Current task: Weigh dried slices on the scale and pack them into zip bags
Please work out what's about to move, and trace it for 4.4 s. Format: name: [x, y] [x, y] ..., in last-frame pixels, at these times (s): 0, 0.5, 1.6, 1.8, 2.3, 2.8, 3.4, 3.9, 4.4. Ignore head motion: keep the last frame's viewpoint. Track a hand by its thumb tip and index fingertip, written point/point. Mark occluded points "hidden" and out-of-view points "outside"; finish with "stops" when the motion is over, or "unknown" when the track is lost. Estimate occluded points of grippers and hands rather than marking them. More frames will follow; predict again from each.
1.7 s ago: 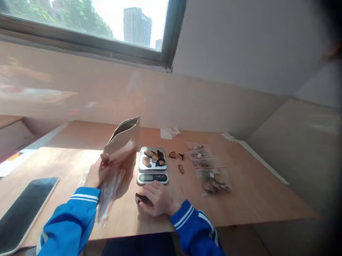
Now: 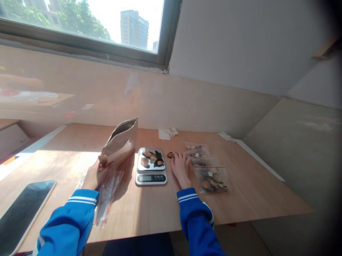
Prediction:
brown kraft paper pouch: [121, 144] [121, 144] [119, 143] [119, 143] [118, 142] [110, 139] stops
clear zip bag with red seal: [108, 193] [108, 193] [108, 193] [108, 193] [108, 193] [108, 193] [103, 195] [111, 190] [134, 180]
round brown dried slice: [170, 154] [166, 155] [151, 165] [151, 165] [151, 165] [151, 165] [151, 165] [151, 165] hidden
left hand: [112, 164]/[109, 160] [113, 164]/[108, 159] [111, 165]/[107, 158] [111, 165]/[108, 160] [111, 164]/[107, 160] [95, 164]/[83, 162] [112, 193]/[111, 181] [123, 190]/[125, 179] [136, 181]/[136, 168]
right hand: [175, 158]/[173, 154] [170, 159]/[169, 156] [171, 164]/[166, 163] [171, 164]/[166, 164] [171, 165]/[166, 165] [174, 164]/[168, 163] [174, 164]/[168, 163] [155, 176]/[150, 175] [140, 175]/[138, 177]

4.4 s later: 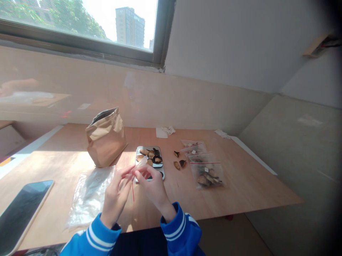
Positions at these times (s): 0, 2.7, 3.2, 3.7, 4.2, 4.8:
clear zip bag with red seal: [131, 178] hidden hidden [126, 166] [126, 166] [130, 168]
brown dried slice: [151, 154] [151, 154] [152, 155] [153, 156] [146, 149] hidden
right hand: [137, 173]/[135, 175] [152, 160]/[154, 157] [146, 151]/[144, 146] [153, 156]/[152, 151] [146, 152]/[142, 144] [149, 150]/[145, 145]

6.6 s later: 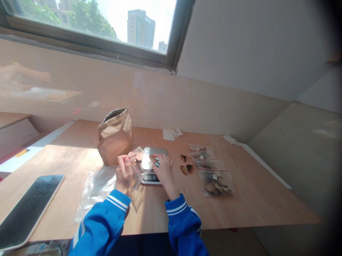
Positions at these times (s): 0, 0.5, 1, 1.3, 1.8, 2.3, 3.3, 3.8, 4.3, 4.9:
clear zip bag with red seal: [137, 167] [138, 168] [135, 166] [139, 167] [152, 172] [157, 179] [159, 180] [158, 181] [157, 182] [156, 184]
left hand: [127, 159]/[129, 159] [126, 159]/[128, 158] [121, 161]/[126, 161] [118, 161]/[121, 161] [140, 164]/[140, 162] [143, 168]/[142, 174] [143, 170]/[143, 173] [145, 170]/[145, 170] [143, 171]/[142, 171] [147, 173]/[144, 172]
right hand: [154, 161]/[153, 157] [153, 160]/[148, 154] [139, 179]/[147, 162] [154, 167]/[153, 159] [169, 162]/[164, 161] [178, 167]/[174, 169] [180, 171]/[177, 172] [173, 173]/[173, 172] [174, 172]/[174, 172] [170, 173]/[168, 173]

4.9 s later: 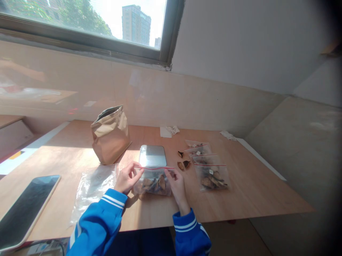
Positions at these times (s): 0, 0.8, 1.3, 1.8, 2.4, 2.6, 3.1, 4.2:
left hand: [143, 171]/[141, 170] [143, 170]/[142, 170] [142, 169]/[142, 170] [144, 170]/[144, 171] [145, 171]/[141, 174] [145, 171]/[140, 176] [147, 173]/[147, 173] [150, 176]/[149, 174]
right hand: [166, 170]/[165, 170] [168, 169]/[167, 172] [167, 170]/[165, 172] [165, 172]/[163, 170] [162, 172]/[161, 172] [162, 173]/[162, 174] [163, 174]/[161, 173] [159, 175]/[156, 174]

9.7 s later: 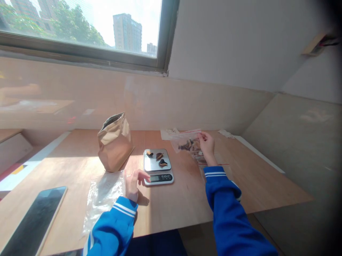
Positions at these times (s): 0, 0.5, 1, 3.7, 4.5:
brown kraft paper pouch: [115, 143] [115, 143] [115, 142] hidden [127, 146]
left hand: [139, 171]/[150, 180] [135, 174]/[127, 173] [119, 158]/[100, 154] unknown
right hand: [199, 133]/[198, 134] [183, 158]/[181, 151] [181, 162]/[178, 156] [154, 167]/[144, 169] [157, 162]/[152, 158]

